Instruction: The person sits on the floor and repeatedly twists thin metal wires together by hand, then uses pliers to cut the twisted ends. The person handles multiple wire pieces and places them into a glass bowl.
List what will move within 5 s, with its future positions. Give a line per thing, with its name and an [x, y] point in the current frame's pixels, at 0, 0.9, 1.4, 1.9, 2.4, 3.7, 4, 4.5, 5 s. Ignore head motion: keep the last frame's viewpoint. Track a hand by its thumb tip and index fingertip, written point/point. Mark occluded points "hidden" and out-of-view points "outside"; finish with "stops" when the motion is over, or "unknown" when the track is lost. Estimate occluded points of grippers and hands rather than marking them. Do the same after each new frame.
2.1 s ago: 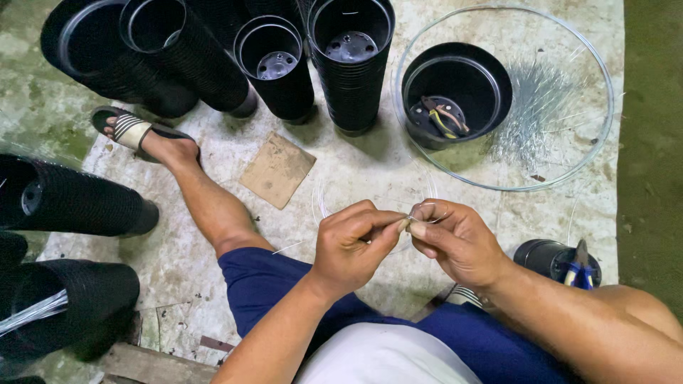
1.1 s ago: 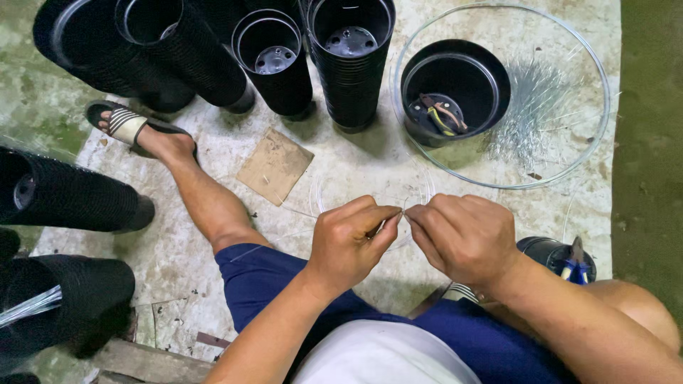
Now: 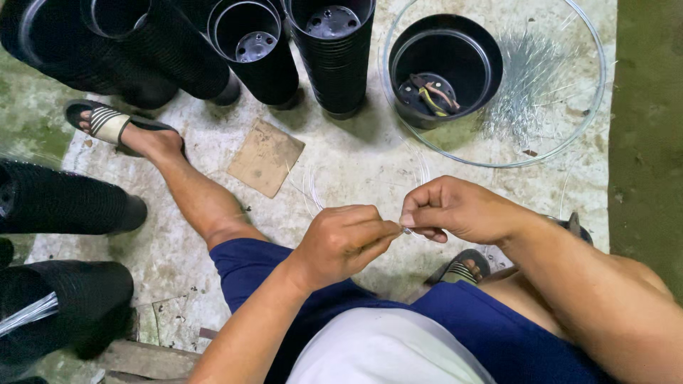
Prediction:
twisted bundle of thin wires: [403, 228] [397, 221] [404, 225] [412, 228] [405, 220] [412, 239] [405, 230] [402, 233] [370, 146]
left hand: [391, 241]/[398, 230] [390, 230]/[388, 222] [393, 241]/[397, 227] [401, 236]/[401, 229] [395, 225]/[399, 227] [400, 249]/[402, 241] [393, 240]/[391, 233] [394, 239]/[391, 236] [417, 237]/[403, 190]
right hand: [404, 225]/[412, 237] [407, 231]/[402, 214] [416, 237]/[412, 224] [420, 245]/[416, 230] [411, 228]/[415, 212] [416, 237]/[419, 247] [415, 230]/[409, 235] [418, 240]/[420, 232] [417, 203]/[416, 202]

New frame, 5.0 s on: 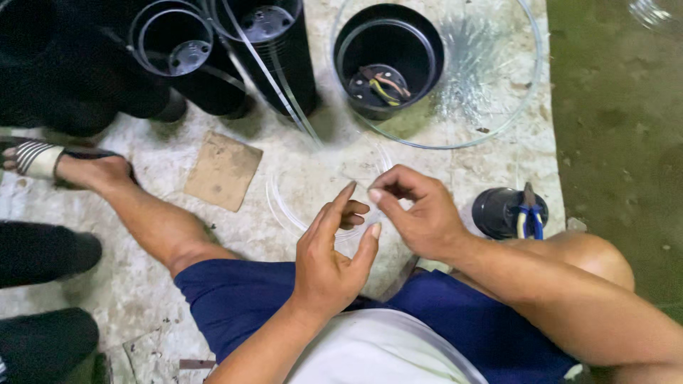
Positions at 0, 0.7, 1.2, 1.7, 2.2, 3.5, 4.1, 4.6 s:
twisted bundle of thin wires: [318, 144] [359, 129] [394, 134] [372, 139] [354, 140] [375, 153] stops
blue and cream handled pliers: [529, 212] [529, 212] [529, 212] [563, 166] [354, 243] [352, 241] [359, 241] [364, 242]
left hand: [376, 231]/[355, 185] [374, 215]/[377, 211] [373, 222]/[389, 213] [360, 227]/[370, 223] [322, 215]/[320, 204] [338, 216]/[336, 208] [338, 217]/[338, 212] [344, 214]/[351, 213]
right hand: [374, 195]/[373, 194] [589, 117]/[592, 116] [547, 220]/[561, 223] [585, 164]/[593, 164] [412, 235]/[411, 225] [389, 245]/[391, 231] [390, 249]/[384, 238] [392, 248]/[389, 228]

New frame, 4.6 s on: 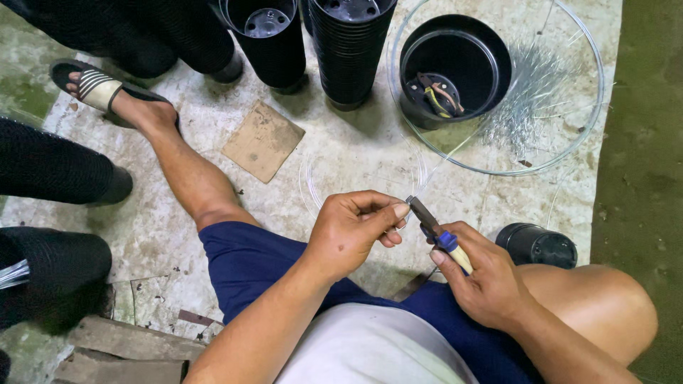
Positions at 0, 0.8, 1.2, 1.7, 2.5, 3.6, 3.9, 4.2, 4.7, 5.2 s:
twisted bundle of thin wires: [448, 158] [453, 160] [454, 156] [460, 159] [465, 165] [456, 148] [462, 152] [462, 152] [465, 155] [449, 155]
blue and cream handled pliers: [444, 239] [449, 242] [453, 242] [454, 243] [458, 247] [459, 245] [459, 248] [459, 249] [460, 249] [446, 235]
left hand: [401, 211]/[405, 212] [403, 210]/[411, 215] [405, 210]/[414, 215] [410, 216]/[416, 213] [410, 216]/[419, 220] [411, 217]/[419, 223] [408, 219]/[418, 226] [409, 220]/[416, 228] [412, 217]/[419, 222] [403, 212]/[404, 199]
right hand: [436, 255]/[435, 236] [440, 257]/[440, 235] [442, 261]/[440, 242] [442, 262]/[437, 251] [444, 262]/[444, 248] [446, 261]/[442, 254] [447, 266]/[440, 259] [445, 265]/[443, 257] [449, 261]/[450, 250] [441, 252]/[443, 233]

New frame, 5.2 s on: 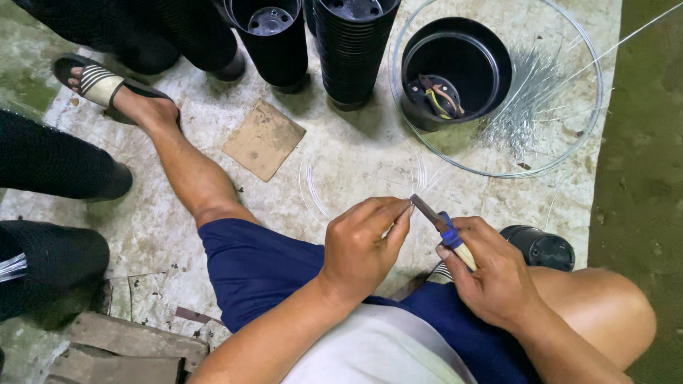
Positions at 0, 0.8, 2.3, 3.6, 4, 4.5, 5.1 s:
twisted bundle of thin wires: [454, 157] [457, 153] [464, 164] [474, 164] [476, 170] [506, 192] [515, 192]
blue and cream handled pliers: [449, 236] [458, 241] [453, 250] [543, 218] [627, 264] [552, 259] [582, 261]
left hand: [407, 213]/[408, 200] [410, 215]/[414, 212] [408, 225]/[407, 215] [412, 219]/[418, 215] [417, 243]/[421, 245] [442, 251]/[441, 254] [432, 242]/[431, 247]
right hand: [444, 253]/[446, 234] [449, 256]/[450, 237] [444, 265]/[439, 253] [533, 239]/[537, 221] [621, 273]/[640, 265] [538, 260]/[578, 255] [562, 254]/[574, 234]

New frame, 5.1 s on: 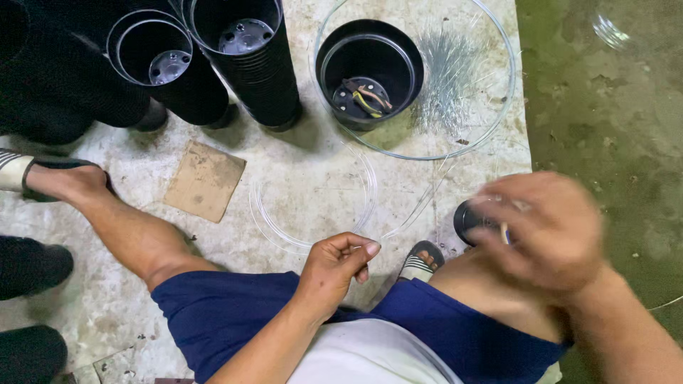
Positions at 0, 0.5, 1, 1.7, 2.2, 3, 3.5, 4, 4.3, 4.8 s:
twisted bundle of thin wires: [439, 179] [397, 216] [359, 243] [333, 270] [339, 287] [402, 158] [426, 146] [510, 35] hidden hidden
left hand: [375, 248]/[377, 252] [332, 267]/[342, 278] [321, 279]/[326, 292] [225, 327]/[225, 336] [207, 331]/[214, 335] [355, 234]/[355, 228] [395, 206]/[394, 201] [353, 205]/[347, 191] [340, 261]/[336, 243] [325, 253]/[326, 251]
right hand: [488, 232]/[493, 211] [362, 271]/[337, 251] [380, 251]/[356, 238] [396, 255]/[376, 248] [412, 279]/[383, 273] [368, 210]/[359, 202] [403, 179]/[396, 178] [490, 79]/[480, 86] [496, 78]/[518, 67] [500, 115]/[503, 96]

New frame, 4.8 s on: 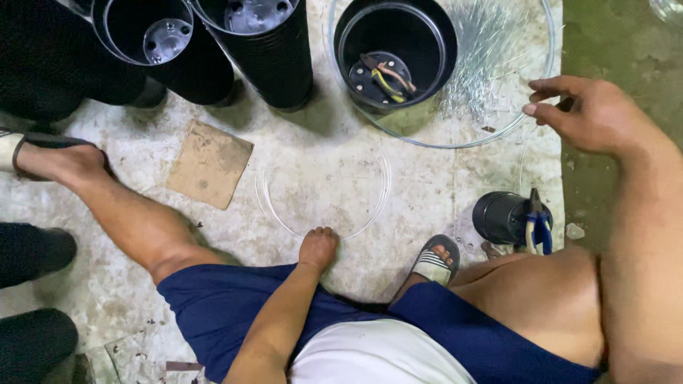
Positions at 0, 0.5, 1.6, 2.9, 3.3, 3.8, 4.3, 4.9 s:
curved thin wire strand: hidden [309, 238] [272, 229] [325, 286] [324, 205] [349, 200] [321, 198] [316, 253]
left hand: [329, 243]/[330, 241] [339, 234]/[340, 230] [324, 247]/[327, 235] [292, 195]/[305, 175] [318, 207]/[332, 192] [343, 215]/[355, 206] [313, 206]/[330, 196] [281, 210]/[301, 202]
right hand: [531, 110]/[536, 86] [528, 125]/[534, 105] [478, 139]/[466, 115] [375, 273]/[369, 278] [375, 250]/[357, 218] [365, 240]/[352, 190] [353, 245]/[343, 200] [335, 258]/[333, 253]

